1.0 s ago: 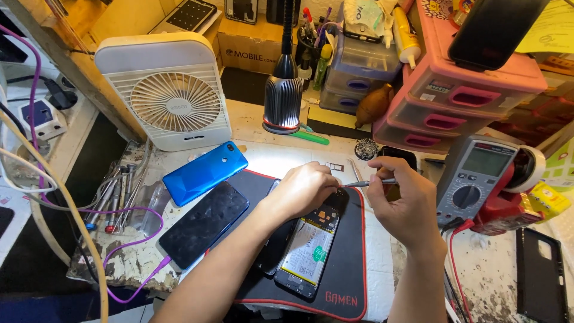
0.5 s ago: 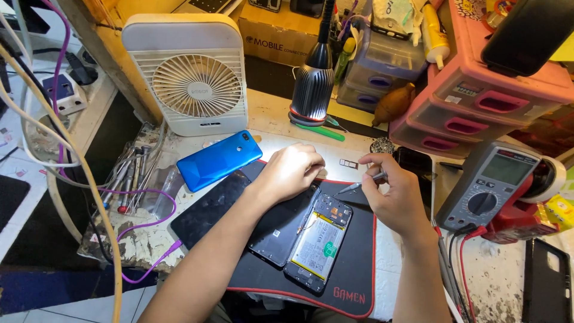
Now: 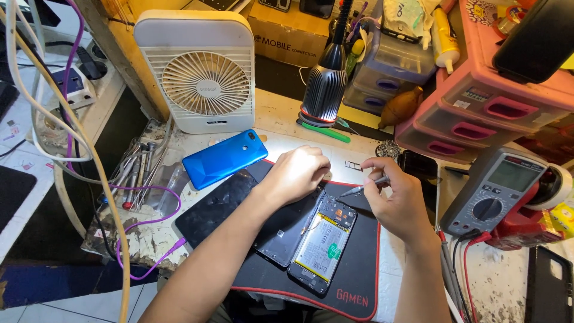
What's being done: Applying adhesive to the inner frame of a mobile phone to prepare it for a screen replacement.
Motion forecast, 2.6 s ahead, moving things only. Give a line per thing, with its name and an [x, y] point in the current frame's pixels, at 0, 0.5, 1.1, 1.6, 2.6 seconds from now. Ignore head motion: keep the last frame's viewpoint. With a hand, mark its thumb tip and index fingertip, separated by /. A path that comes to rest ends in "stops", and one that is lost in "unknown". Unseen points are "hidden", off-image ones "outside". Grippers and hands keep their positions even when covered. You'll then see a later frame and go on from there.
metal tweezers: [365, 188] [366, 186] [364, 183] [383, 170] [408, 177]
left hand: [325, 174]/[323, 173] [327, 178]/[327, 177] [325, 172]/[324, 174] [334, 179]/[339, 175] [341, 179]/[342, 177]
right hand: [371, 183]/[361, 169] [372, 183]/[365, 167] [371, 180]/[366, 161] [396, 163]/[397, 150] [421, 166]/[421, 156]

